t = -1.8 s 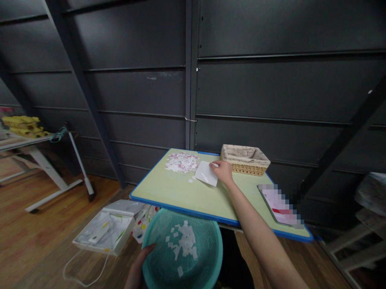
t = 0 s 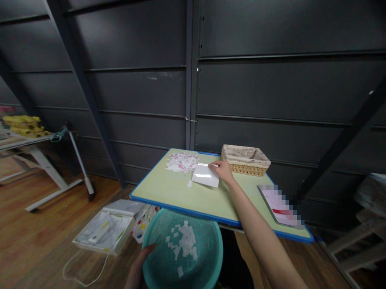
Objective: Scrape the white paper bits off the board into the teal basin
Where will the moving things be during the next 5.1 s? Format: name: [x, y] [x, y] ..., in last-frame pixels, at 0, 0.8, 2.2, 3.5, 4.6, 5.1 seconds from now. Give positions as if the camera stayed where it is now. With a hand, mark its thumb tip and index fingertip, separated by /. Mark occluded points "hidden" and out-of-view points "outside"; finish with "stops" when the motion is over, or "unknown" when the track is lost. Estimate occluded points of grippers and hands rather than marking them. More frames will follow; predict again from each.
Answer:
white scraper card: [206, 175] [205, 173] [203, 180] [207, 171] [205, 177] [197, 185]
right hand: [210, 165]/[208, 167] [210, 164]/[207, 165] [206, 170]/[205, 173] [213, 162]/[211, 163] [208, 168]/[206, 170] [200, 179]/[206, 178]

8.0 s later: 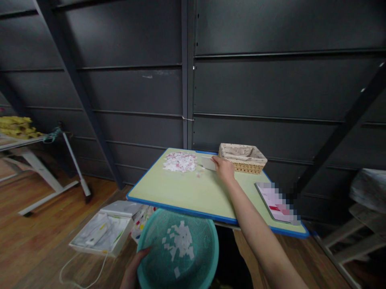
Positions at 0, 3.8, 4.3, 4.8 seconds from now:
white scraper card: [207, 164] [226, 175] [225, 175] [218, 182]
white paper bits: hidden [211, 180] [210, 180] [202, 189]
right hand: [213, 160]/[212, 159] [232, 165]/[231, 165] [232, 165]/[231, 166] [221, 171]/[219, 174]

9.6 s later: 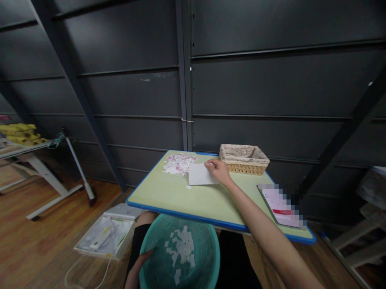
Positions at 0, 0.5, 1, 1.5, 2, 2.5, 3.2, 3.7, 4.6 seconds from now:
white scraper card: [202, 174] [198, 180] [197, 184] [198, 175] [206, 174] [208, 175] [204, 175] [208, 173] [205, 170]
white paper bits: [189, 187] [184, 192] [183, 198] hidden hidden hidden hidden hidden hidden
right hand: [206, 164]/[204, 167] [202, 169]/[200, 171] [199, 173]/[198, 175] [203, 165]/[202, 168] [210, 163]/[207, 165] [211, 163]/[210, 166] [208, 164]/[206, 166] stops

